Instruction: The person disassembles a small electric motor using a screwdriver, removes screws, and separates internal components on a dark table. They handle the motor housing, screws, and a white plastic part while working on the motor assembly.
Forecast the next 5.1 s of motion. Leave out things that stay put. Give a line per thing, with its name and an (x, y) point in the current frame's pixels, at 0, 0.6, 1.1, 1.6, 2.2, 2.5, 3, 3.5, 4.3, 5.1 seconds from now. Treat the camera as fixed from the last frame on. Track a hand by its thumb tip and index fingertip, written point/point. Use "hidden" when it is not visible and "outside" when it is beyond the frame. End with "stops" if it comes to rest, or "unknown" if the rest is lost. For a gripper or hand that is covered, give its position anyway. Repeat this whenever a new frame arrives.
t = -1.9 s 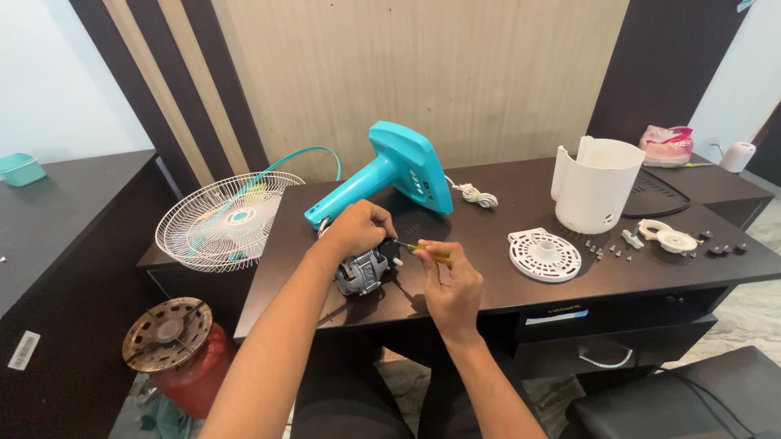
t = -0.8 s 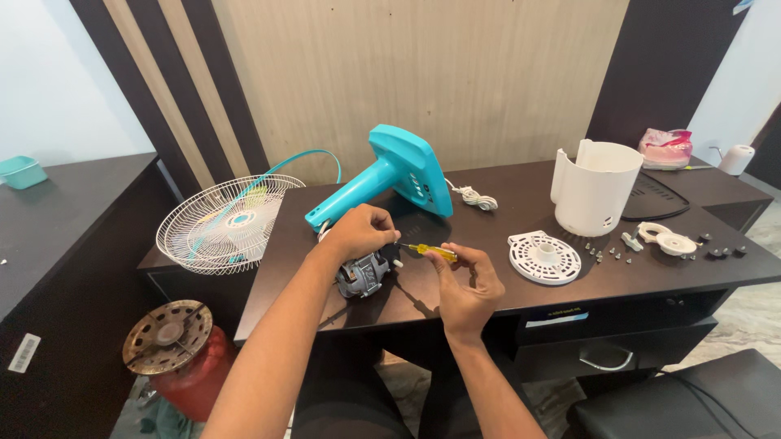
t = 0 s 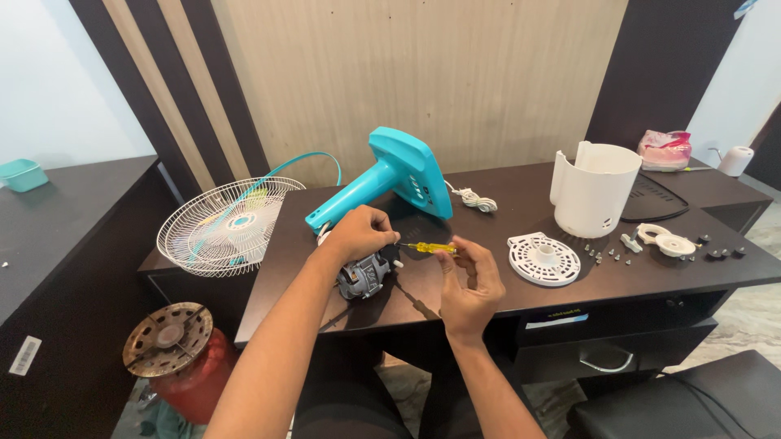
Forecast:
yellow screwdriver: (427, 248) (427, 246) (426, 247) (427, 245) (428, 245) (426, 246) (427, 245) (429, 245) (428, 248) (445, 257)
left hand: (396, 238)/(384, 243) (394, 236)/(387, 237) (393, 236)/(387, 237) (393, 236)/(388, 238) (393, 236)/(387, 237) (393, 236)/(387, 238) (393, 236)/(387, 238) (394, 236)/(387, 238) (394, 236)/(387, 239) (392, 253)/(397, 245)
right hand: (439, 252)/(455, 237) (440, 254)/(450, 237) (441, 252)/(448, 236) (448, 250)/(456, 232) (443, 251)/(453, 233) (439, 252)/(447, 237) (440, 253)/(448, 236) (445, 252)/(452, 234) (441, 253)/(448, 238) (465, 246)/(472, 234)

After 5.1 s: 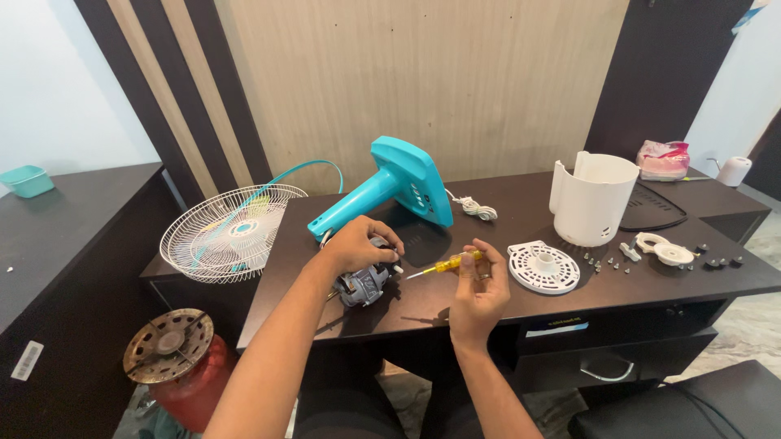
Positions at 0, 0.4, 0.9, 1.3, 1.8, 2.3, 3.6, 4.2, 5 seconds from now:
yellow screwdriver: (445, 265) (447, 266) (467, 249) (454, 267) (432, 261) (430, 262) (589, 275) (586, 265) (581, 262)
left hand: (393, 260)/(398, 253) (396, 260)/(400, 251) (412, 257)/(408, 247) (409, 248)/(406, 242) (406, 253)/(399, 248) (409, 248)/(400, 252) (415, 231)/(400, 254) stops
right hand: (465, 254)/(472, 242) (462, 249)/(465, 253) (467, 251)/(470, 243) (423, 260)/(427, 265) (403, 259)/(408, 254) (404, 254)/(407, 255) (573, 278)/(584, 279) (575, 281)/(590, 269) (576, 281)/(589, 268)

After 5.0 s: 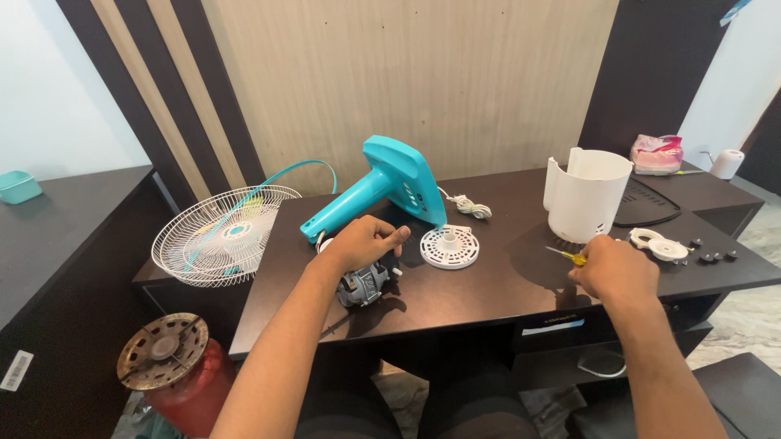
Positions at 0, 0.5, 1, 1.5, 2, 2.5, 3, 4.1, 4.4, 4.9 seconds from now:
yellow screwdriver: (576, 259) (568, 257) (568, 260) (617, 247) (599, 256) (595, 251) (630, 237) (429, 295) stops
left hand: (411, 232)/(396, 255) (411, 232)/(396, 255) (411, 231)/(396, 256) (411, 232)/(394, 255) (411, 232)/(394, 256) (411, 232)/(395, 254) (410, 232)/(395, 255) (408, 234)/(395, 255) (404, 258)/(398, 247) (403, 260)/(396, 255)
right hand: (572, 277)/(584, 264) (556, 266)/(568, 258) (554, 266)/(565, 261) (594, 247)/(615, 247) (581, 260)/(600, 258) (580, 253)/(598, 253) (607, 229)/(625, 238) (420, 289)/(417, 292) (416, 286)/(413, 290) (412, 290)/(412, 284)

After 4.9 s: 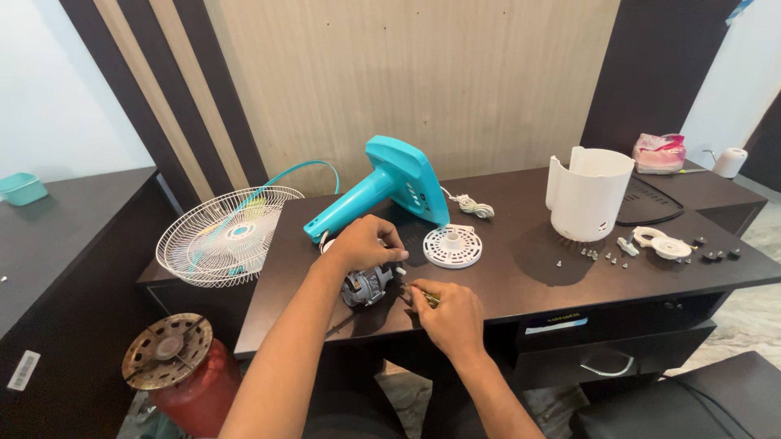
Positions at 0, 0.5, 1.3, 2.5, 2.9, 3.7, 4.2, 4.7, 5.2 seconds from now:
right hand: (412, 287)/(412, 282) (415, 299)/(408, 286) (433, 295)/(423, 273) (430, 294)/(434, 286) (430, 293)/(435, 286) (434, 301)/(434, 285) (435, 298)/(443, 273) (437, 297)/(445, 278) (437, 300)/(437, 281)

